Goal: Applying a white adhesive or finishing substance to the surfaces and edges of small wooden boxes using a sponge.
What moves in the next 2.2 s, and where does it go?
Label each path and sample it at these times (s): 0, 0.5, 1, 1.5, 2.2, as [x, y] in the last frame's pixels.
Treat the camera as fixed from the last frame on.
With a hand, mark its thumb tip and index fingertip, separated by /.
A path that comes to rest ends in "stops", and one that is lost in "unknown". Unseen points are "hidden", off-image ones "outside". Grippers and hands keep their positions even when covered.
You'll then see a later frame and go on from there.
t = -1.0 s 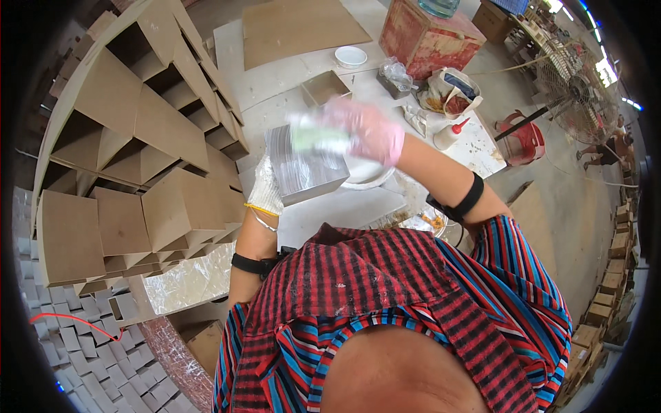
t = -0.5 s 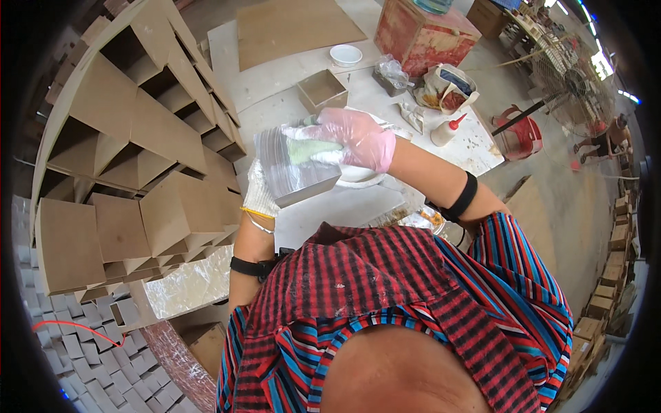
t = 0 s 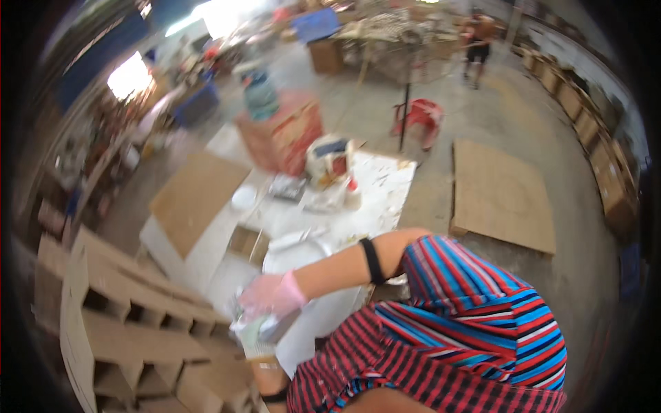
stack of cardboard panels: [264, 326] [280, 292] [268, 291] [280, 269] [304, 271]
pale green sponge cloth: [251, 326] [327, 250] [363, 245] [384, 216] [302, 255]
left hand: [239, 299]/[252, 285] [255, 301]/[266, 283] [283, 292]/[265, 279] [258, 285]/[275, 262] [272, 265]/[279, 249]
right hand: [266, 323]/[242, 323] [321, 253]/[315, 235] [359, 247]/[351, 231] [388, 217]/[375, 216] [317, 266]/[291, 245]

